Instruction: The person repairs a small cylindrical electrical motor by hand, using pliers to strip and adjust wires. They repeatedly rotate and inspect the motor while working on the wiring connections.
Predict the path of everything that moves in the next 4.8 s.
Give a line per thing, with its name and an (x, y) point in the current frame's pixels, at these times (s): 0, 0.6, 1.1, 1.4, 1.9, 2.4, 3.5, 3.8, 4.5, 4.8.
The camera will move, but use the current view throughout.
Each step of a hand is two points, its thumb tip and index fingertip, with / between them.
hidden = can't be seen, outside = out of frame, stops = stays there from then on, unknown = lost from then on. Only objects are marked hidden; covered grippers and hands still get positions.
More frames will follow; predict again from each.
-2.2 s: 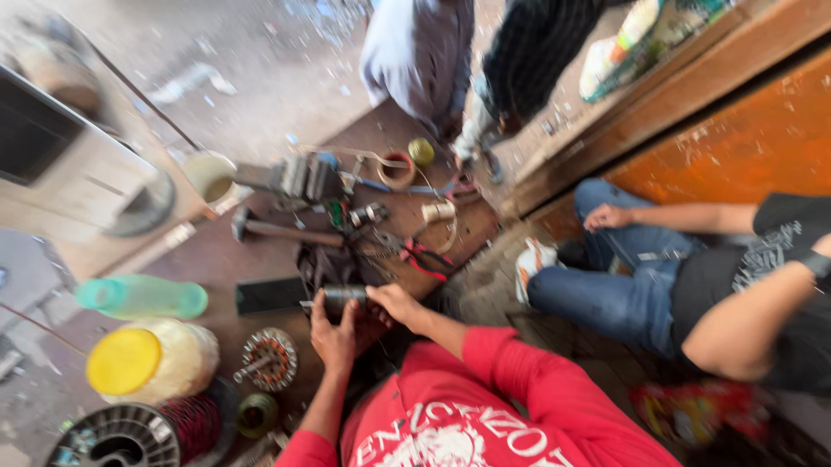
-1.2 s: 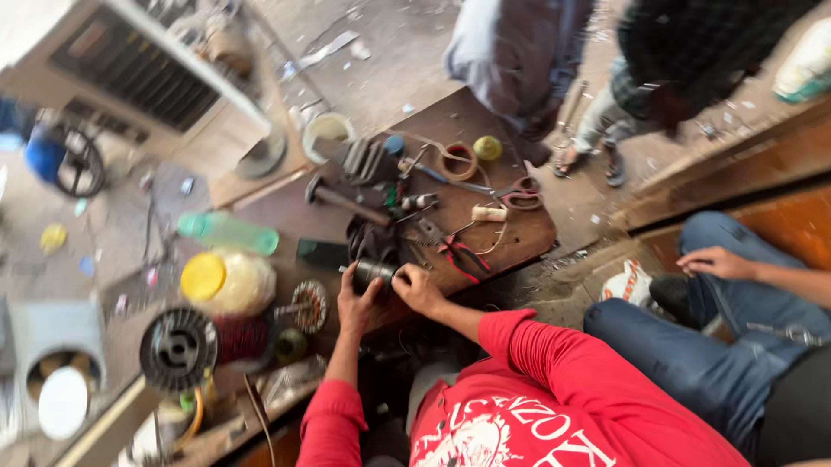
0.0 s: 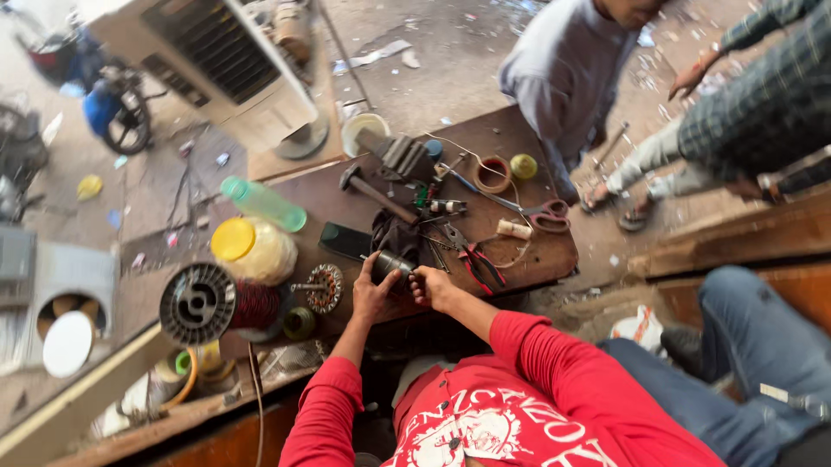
small cylindrical metal motor: (393, 269) (388, 271) (389, 270) (391, 268) (386, 275) (391, 281) (415, 289) (417, 292) (410, 292) (409, 288)
long thin metal bolt: hidden hidden hidden hidden hidden hidden (423, 264) (418, 289) hidden hidden
left hand: (404, 267)/(382, 244) (398, 271)/(379, 248) (399, 274)/(379, 252) (401, 270)/(382, 247) (407, 295)/(362, 259) (406, 303)/(377, 263) (419, 314)/(398, 277) (418, 315)/(399, 281) (418, 311)/(407, 281) (419, 312)/(407, 276)
right hand: (408, 256)/(408, 269) (399, 273)/(404, 274) (401, 276)/(406, 276) (401, 263)/(402, 276) (410, 271)/(414, 280) (409, 280)/(411, 280) (441, 262)/(441, 257) (431, 286)/(431, 280) (398, 275)/(394, 264) (401, 277)/(391, 262)

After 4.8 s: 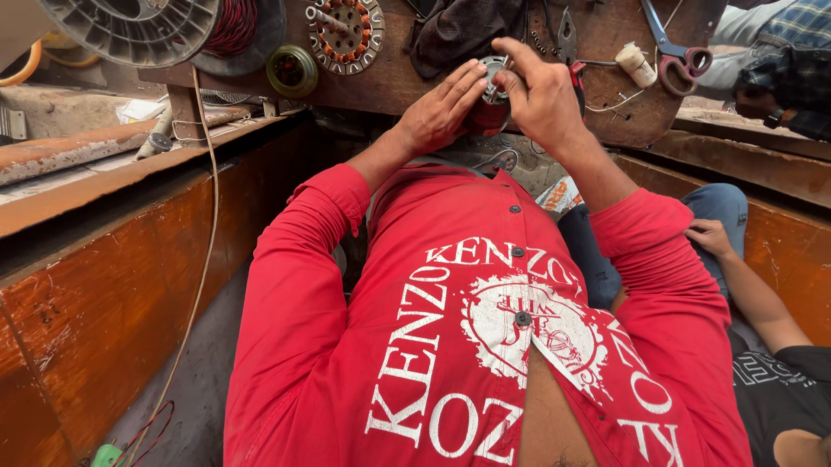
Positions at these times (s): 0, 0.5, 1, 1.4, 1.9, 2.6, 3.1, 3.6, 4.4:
small cylindrical metal motor: (491, 91) (493, 94) (502, 98) (509, 92) (508, 91) (490, 60) (497, 57) (499, 56) (506, 57)
left hand: (468, 121)/(494, 70) (470, 119)/(500, 65) (472, 124)/(506, 68) (471, 122)/(513, 71) (478, 121)/(517, 64) (495, 97)/(473, 16) (494, 68)/(484, 17) (489, 70)/(483, 23) (517, 63)/(495, 19)
right hand: (500, 73)/(498, 41) (502, 64)/(497, 46) (507, 65)/(498, 60) (531, 59)/(531, 55) (523, 84)/(526, 67) (556, 51)/(561, 39) (527, 34)/(531, 26) (536, 33)/(540, 33) (713, 205)/(723, 205)

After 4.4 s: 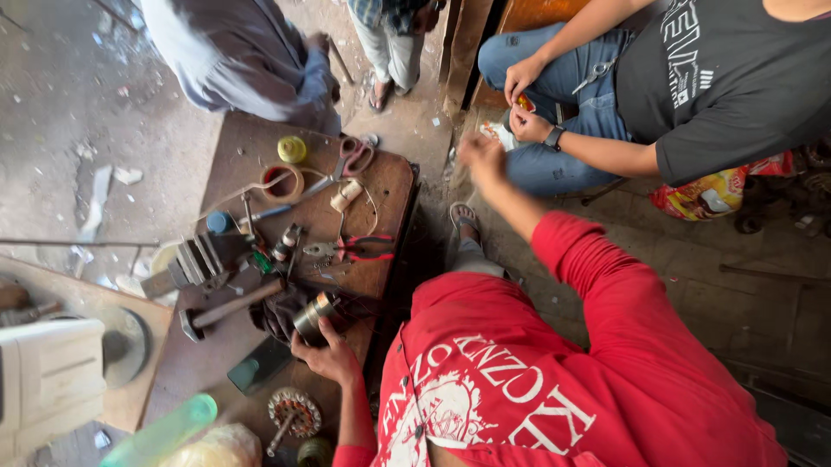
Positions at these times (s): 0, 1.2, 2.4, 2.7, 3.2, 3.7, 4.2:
right hand: (454, 137)/(455, 129) (326, 293)/(322, 291) (335, 286)/(330, 279) (329, 251)/(326, 248) (309, 255)/(321, 252) (339, 290)/(333, 287) (325, 293)/(319, 288)

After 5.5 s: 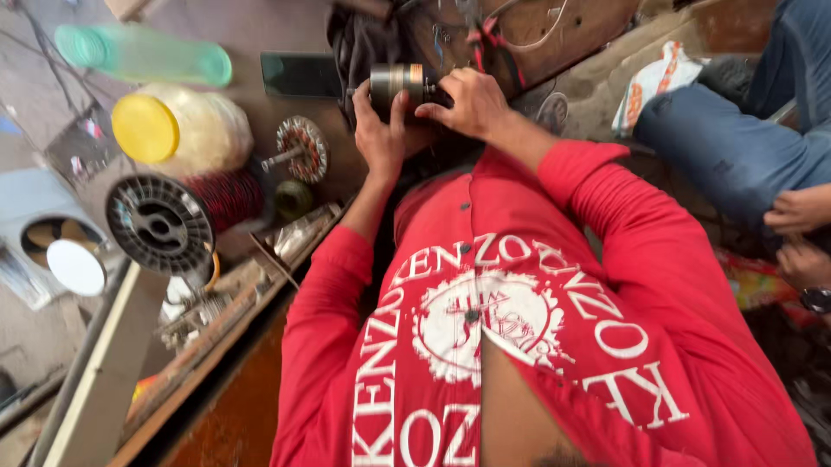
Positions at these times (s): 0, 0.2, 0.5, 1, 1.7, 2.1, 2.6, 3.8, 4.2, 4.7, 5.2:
right hand: (415, 116)/(443, 88) (412, 116)/(441, 91) (408, 118)/(429, 89) (412, 115)/(440, 89) (413, 116)/(432, 87) (414, 120)/(431, 89) (421, 94)/(425, 84) (417, 87)/(423, 91) (422, 96)/(423, 82) (422, 85)/(425, 97) (425, 85)/(431, 88)

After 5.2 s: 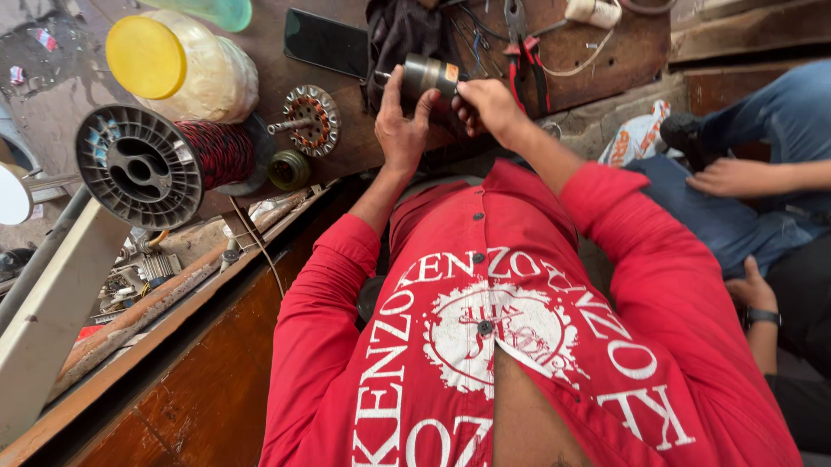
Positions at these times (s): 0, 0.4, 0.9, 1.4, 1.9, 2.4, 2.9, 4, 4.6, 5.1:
small cylindrical metal motor: (430, 79) (430, 79) (432, 81) (429, 93) (412, 92) (413, 91) (413, 91) (409, 88) (407, 88) (398, 134)
red-handled pliers: (521, 47) (521, 47) (521, 47) (519, 51) (514, 102) (498, 107) (489, 133) (499, 125) (510, 117) (536, 62)
left hand: (436, 85)/(398, 58) (436, 88)/(399, 62) (438, 90)/(401, 63) (458, 111)/(394, 70) (435, 112)/(378, 66) (436, 114)/(378, 65) (434, 117)/(382, 64) (433, 111)/(376, 63) (425, 109)/(376, 62) (347, 111)/(423, 87)
right hand: (458, 87)/(461, 92) (461, 88)/(459, 103) (458, 90)/(460, 92) (513, 111)/(536, 69) (556, 131)/(540, 103) (537, 136)/(524, 111) (528, 177)/(496, 156) (529, 167)/(503, 134) (538, 161)/(518, 126) (470, 131)/(469, 103)

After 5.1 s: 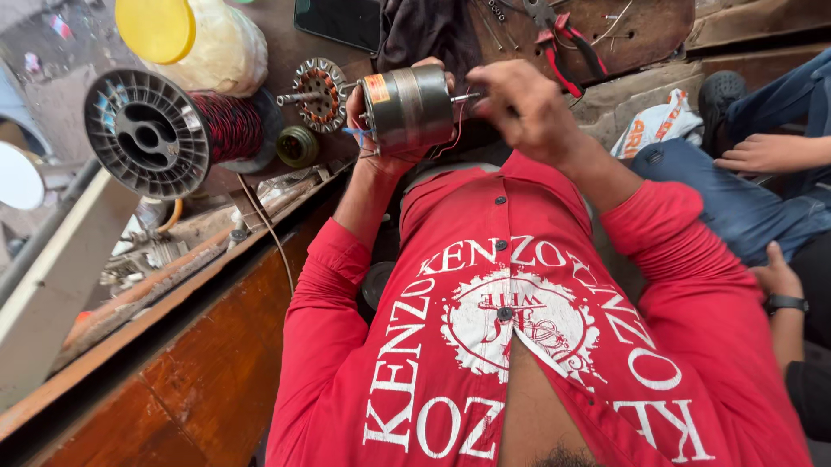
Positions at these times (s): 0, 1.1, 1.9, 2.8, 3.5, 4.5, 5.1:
small cylindrical metal motor: (408, 108) (421, 120) (428, 119) (411, 48) (416, 52) (408, 50) (404, 49)
red-handled pliers: (552, 29) (552, 29) (552, 29) (539, 95) (514, 107) (504, 99) (504, 95)
left hand: (355, 81)/(436, 58) (370, 83)/(459, 85) (379, 85)/(454, 83) (437, 68)/(373, 31) (444, 81)/(365, 38) (437, 69)/(365, 23) (431, 68)/(362, 23)
right hand: (483, 106)/(484, 76) (487, 131)/(482, 111) (502, 99)/(497, 111) (574, 117)/(566, 91) (550, 139)/(533, 109) (534, 122)/(533, 103) (531, 118)/(529, 95)

